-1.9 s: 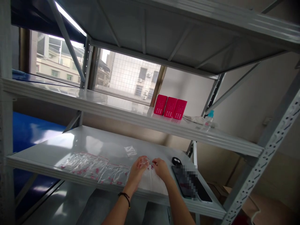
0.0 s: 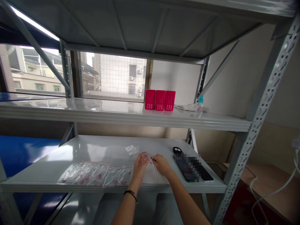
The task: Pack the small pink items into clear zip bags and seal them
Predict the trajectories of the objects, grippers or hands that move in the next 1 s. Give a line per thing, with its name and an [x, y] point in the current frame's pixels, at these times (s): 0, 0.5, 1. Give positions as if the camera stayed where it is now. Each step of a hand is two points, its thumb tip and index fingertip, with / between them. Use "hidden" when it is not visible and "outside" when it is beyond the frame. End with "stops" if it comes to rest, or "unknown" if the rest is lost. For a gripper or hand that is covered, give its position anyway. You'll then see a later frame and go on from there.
right hand: [154, 160]/[152, 162] [152, 162]/[150, 163] [146, 152]/[144, 154]

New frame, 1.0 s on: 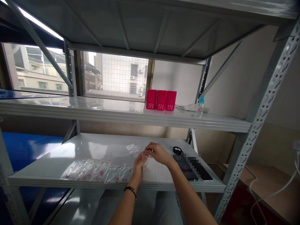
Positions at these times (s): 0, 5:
clear zip bag: [144, 159] [122, 172]
left hand: [147, 155]/[148, 152] [120, 190]/[126, 176]

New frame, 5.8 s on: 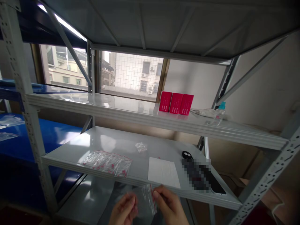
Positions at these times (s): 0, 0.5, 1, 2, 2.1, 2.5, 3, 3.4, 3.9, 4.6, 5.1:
clear zip bag: [145, 200] [140, 201] [140, 204] [141, 215] [142, 217] [142, 221] [144, 201] [127, 199] [139, 204] [134, 172] [143, 147]
left hand: [134, 199]/[135, 197] [133, 200]/[132, 191] [143, 202]/[141, 215] [137, 207]/[138, 217] [140, 205]/[142, 216] outside/[148, 202] [129, 202]/[130, 193] [134, 192]/[134, 189] [150, 208]/[145, 197] [134, 165]/[134, 164] [145, 142]/[142, 143]
right hand: [154, 193]/[150, 200] [147, 192]/[147, 200] [139, 208]/[141, 217] [143, 218]/[138, 223] unknown

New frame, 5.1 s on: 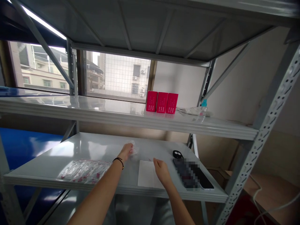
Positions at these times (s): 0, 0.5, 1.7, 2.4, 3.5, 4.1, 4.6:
clear zip bag: hidden hidden [110, 174] [124, 175] [136, 205] [131, 210] hidden
left hand: [134, 145]/[132, 146] [133, 145]/[131, 147] [111, 176]/[113, 179] [112, 179]/[112, 177] [137, 212]/[138, 217] [129, 210]/[132, 220] [127, 218]/outside
right hand: [155, 157]/[157, 168] [152, 159]/[153, 165] [149, 163]/[150, 165] [141, 163]/[139, 169] [131, 213]/[135, 223] [133, 208]/[135, 222] [140, 224]/outside

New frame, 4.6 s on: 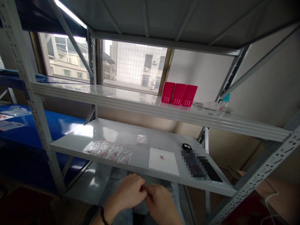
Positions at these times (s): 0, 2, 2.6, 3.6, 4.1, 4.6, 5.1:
clear zip bag: [125, 156] [125, 156] [125, 156] [140, 162] [144, 176] [139, 181] [143, 182]
left hand: [141, 190]/[142, 196] [141, 134]/[140, 136] [130, 146]/[131, 146] [134, 162]/[132, 161] [139, 174]/[136, 172] [131, 176]/[129, 173] [141, 188]/[143, 185]
right hand: [151, 196]/[146, 202] [170, 152]/[170, 164] [161, 151]/[161, 153] [154, 159]/[150, 157] [151, 174]/[148, 180] [148, 180]/[148, 185] [139, 189]/[138, 196]

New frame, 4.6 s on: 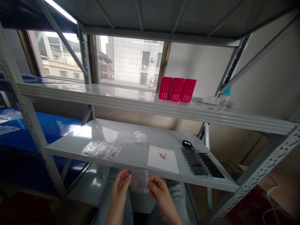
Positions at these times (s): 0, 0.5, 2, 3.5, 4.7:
clear zip bag: [139, 181] [142, 183] [137, 183] [134, 137] hidden
left hand: [130, 177]/[129, 173] [141, 189]/[143, 186] [138, 190]/[144, 189] [135, 132]/[132, 133] unknown
right hand: [148, 180]/[148, 186] [138, 190]/[138, 197] [139, 190]/[140, 181] [170, 150]/[172, 161] [161, 147]/[161, 150]

